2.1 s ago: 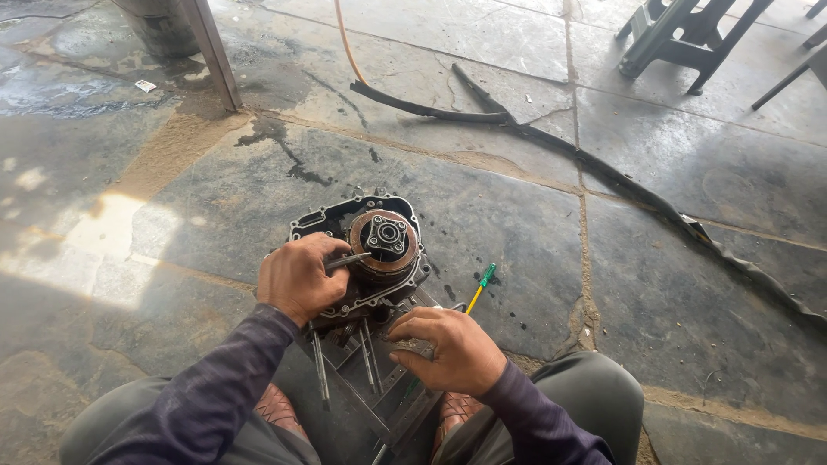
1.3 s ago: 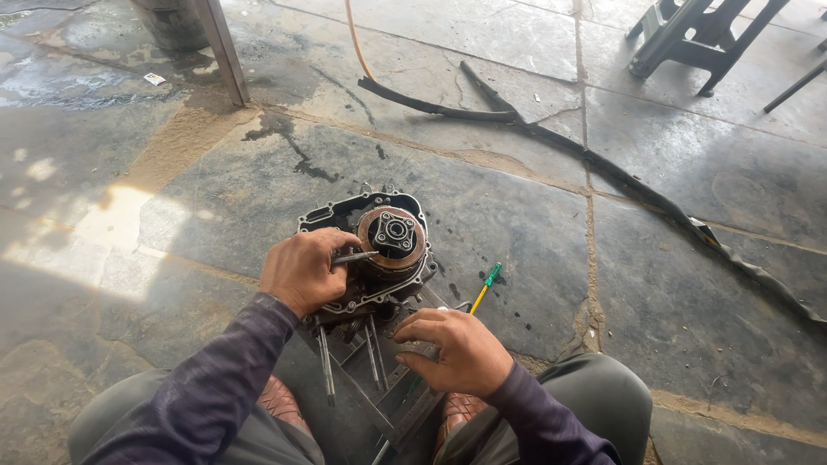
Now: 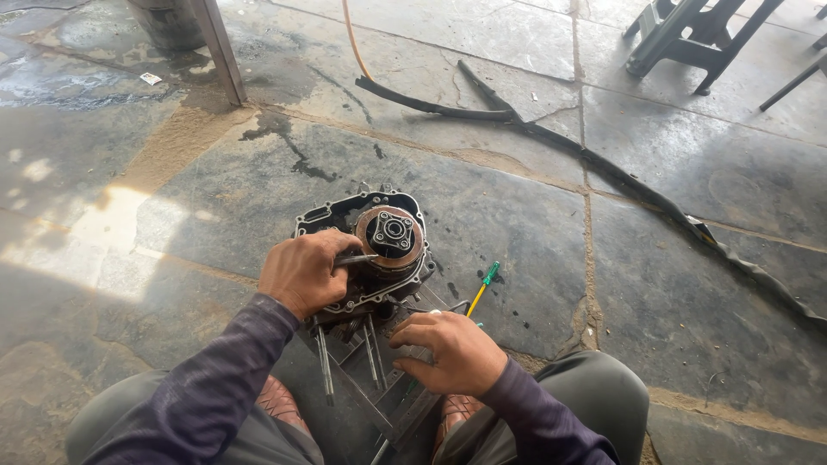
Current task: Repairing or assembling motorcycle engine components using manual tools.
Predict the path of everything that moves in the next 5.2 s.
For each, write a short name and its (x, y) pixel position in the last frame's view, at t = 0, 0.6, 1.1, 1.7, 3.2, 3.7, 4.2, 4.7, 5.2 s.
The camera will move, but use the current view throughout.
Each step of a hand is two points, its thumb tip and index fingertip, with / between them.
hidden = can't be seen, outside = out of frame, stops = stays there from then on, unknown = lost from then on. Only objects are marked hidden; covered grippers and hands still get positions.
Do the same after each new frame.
steel chisel: (342, 262) (336, 253) (343, 259) (348, 261) (350, 257) (353, 259) (349, 261) (287, 279) (260, 293)
left hand: (339, 266)/(354, 243) (347, 254)/(351, 242) (338, 263)/(358, 240) (351, 264)/(356, 252) (357, 259)/(355, 244) (360, 262)/(354, 246) (354, 264)/(349, 250) (295, 247)/(302, 251) (256, 290)/(262, 274)
right hand: (398, 369)/(393, 346) (399, 371)/(393, 348) (404, 372)/(396, 349) (396, 402)/(388, 379) (405, 398)/(398, 378) (403, 399)/(392, 372) (402, 400)/(390, 375) (425, 367)/(419, 342) (587, 317)/(582, 322)

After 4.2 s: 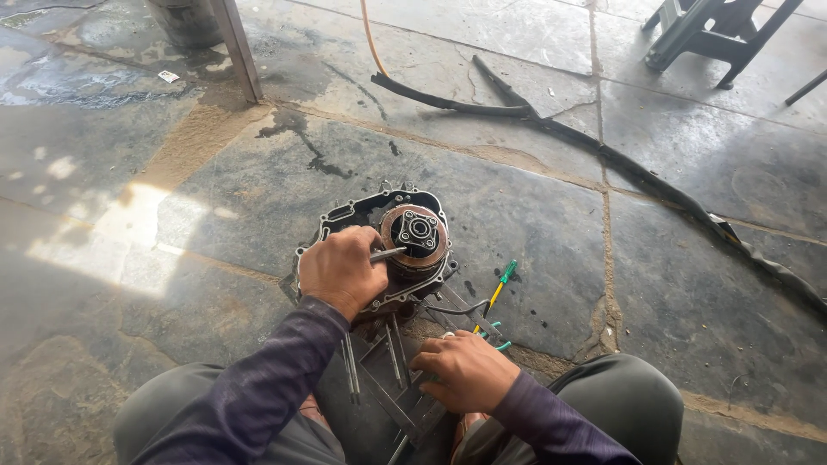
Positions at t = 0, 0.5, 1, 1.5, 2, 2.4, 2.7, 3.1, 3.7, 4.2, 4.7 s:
steel chisel: (375, 256) (316, 272) (290, 285) (275, 279) (255, 291) (273, 289) (276, 282) (368, 260) (398, 277) stops
steel hammer: hidden hidden hidden hidden (508, 348) (510, 368) (542, 338) (714, 302) (578, 281) (504, 323) (477, 323)
left hand: (380, 259)/(375, 244) (325, 242)/(330, 245) (287, 283)/(292, 268) (273, 277)/(274, 269) (251, 287)/(253, 280) (271, 286)/(275, 279) (271, 277)/(275, 266) (370, 256)/(373, 249) (391, 274)/(400, 266) (391, 274)/(400, 259) (404, 272)/(416, 264)
right hand: (426, 393)/(414, 368) (451, 361)/(446, 336) (609, 315)/(604, 320) (476, 372)/(485, 375) (493, 364)/(505, 372) (503, 365)/(509, 378) (548, 319)/(544, 332) (752, 261)/(718, 293) (591, 267)/(563, 281) (533, 294)/(501, 309) (476, 286)/(468, 309)

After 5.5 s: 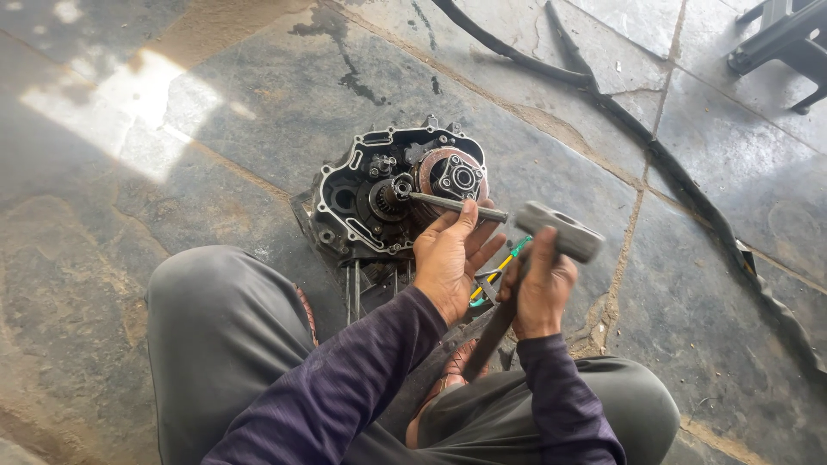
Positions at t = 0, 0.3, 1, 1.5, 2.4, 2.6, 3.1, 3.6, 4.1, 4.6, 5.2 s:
steel chisel: (459, 205) (458, 207) (461, 205) (462, 212) (456, 254) (472, 265) (455, 222) stops
steel hammer: (532, 271) (530, 273) (532, 273) (547, 275) (554, 274) (556, 274) (549, 280) (545, 283) (538, 289) stops
left hand: (468, 205)/(478, 203) (470, 205)/(480, 205) (472, 202)/(477, 208) (481, 208)/(476, 216) (475, 257)/(466, 259) (494, 274)/(479, 268) (464, 208)/(472, 228) (474, 205)/(477, 228) (473, 201)/(477, 223) (469, 198)/(476, 220) (466, 200)/(478, 227)
right hand: (563, 237)/(530, 261) (561, 231)/(530, 257) (555, 232)/(526, 260) (575, 232)/(540, 257) (579, 235)/(546, 256) (583, 236)/(548, 255) (571, 240)/(542, 259) (569, 244)/(536, 263) (572, 251)/(533, 270) (564, 255)/(527, 275) (555, 258)/(522, 276)

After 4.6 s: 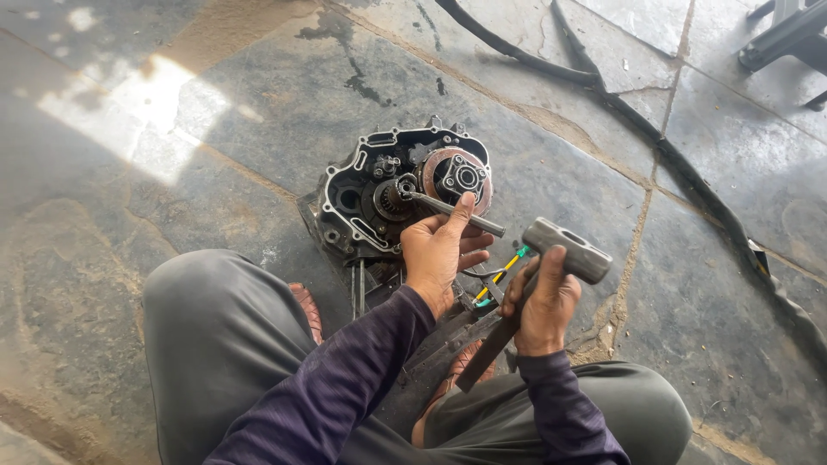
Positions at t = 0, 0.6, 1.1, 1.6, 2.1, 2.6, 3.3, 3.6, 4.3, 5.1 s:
steel hammer: (536, 291) (533, 290) (519, 294) (513, 302) (533, 301) (538, 298) (533, 287) (538, 289) (528, 292) (535, 293)
left hand: (468, 198)/(476, 221) (465, 200)/(478, 227) (461, 199)/(476, 226) (448, 196)/(463, 229) (459, 206)/(477, 236) (461, 198)/(477, 226) (470, 197)/(485, 221) (467, 198)/(481, 219) stops
right hand: (565, 255)/(528, 275) (555, 258)/(523, 276) (531, 264)/(512, 278) (515, 274)/(505, 264) (535, 280)/(519, 271) (549, 273)/(526, 288) (547, 256)/(524, 274) (561, 255)/(531, 274) (542, 257)/(517, 276) (571, 257)/(535, 274)

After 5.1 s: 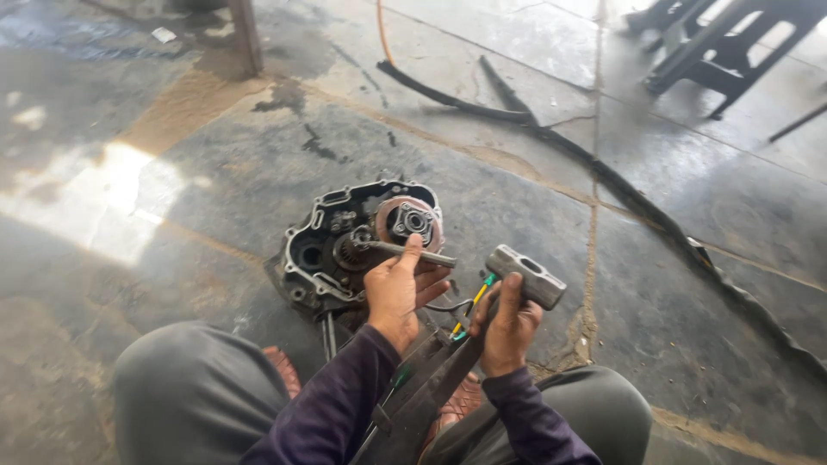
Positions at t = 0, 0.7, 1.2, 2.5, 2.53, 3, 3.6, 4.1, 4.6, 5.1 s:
steel hammer: (496, 315) (485, 315) (473, 324) (498, 316) (499, 316) (505, 323) (504, 329) stops
left hand: (418, 238)/(431, 257) (411, 238)/(425, 251) (397, 242)/(415, 257) (432, 259)/(440, 262) (430, 258)/(440, 260) (424, 257)/(438, 259) (421, 258)/(435, 258) (429, 252)/(436, 256) (418, 253)/(429, 259) (417, 251)/(429, 257)
right hand: (521, 277)/(494, 297) (484, 278)/(472, 301) (462, 294)/(453, 290) (515, 284)/(494, 299) (515, 284)/(493, 298) (526, 293)/(504, 291) (519, 299)/(503, 301) (521, 299)/(502, 304) stops

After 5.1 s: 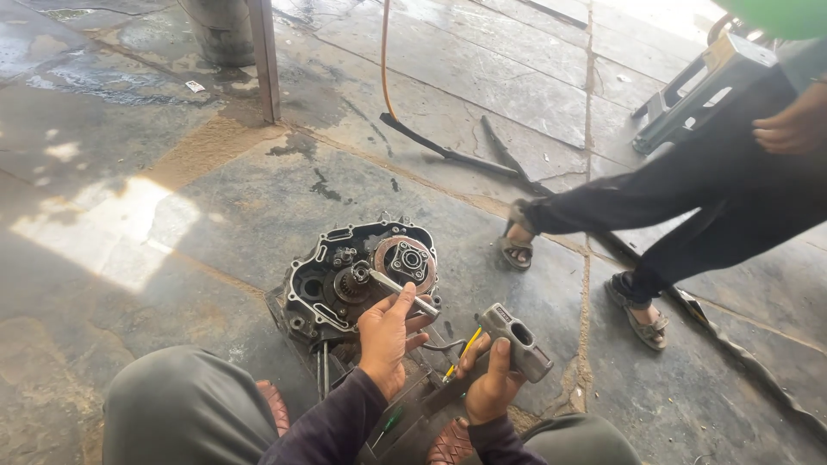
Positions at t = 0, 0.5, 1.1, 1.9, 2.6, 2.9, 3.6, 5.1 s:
steel hammer: (486, 368) (486, 369) (487, 370) (493, 359) (488, 361) (468, 360) stops
right hand: (505, 340)/(485, 345) (502, 339)/(484, 344) (504, 339)/(486, 343) (513, 335)/(490, 343) (510, 331)/(489, 341) (482, 319)/(467, 337) (480, 321)/(461, 342) (466, 338)/(459, 325)

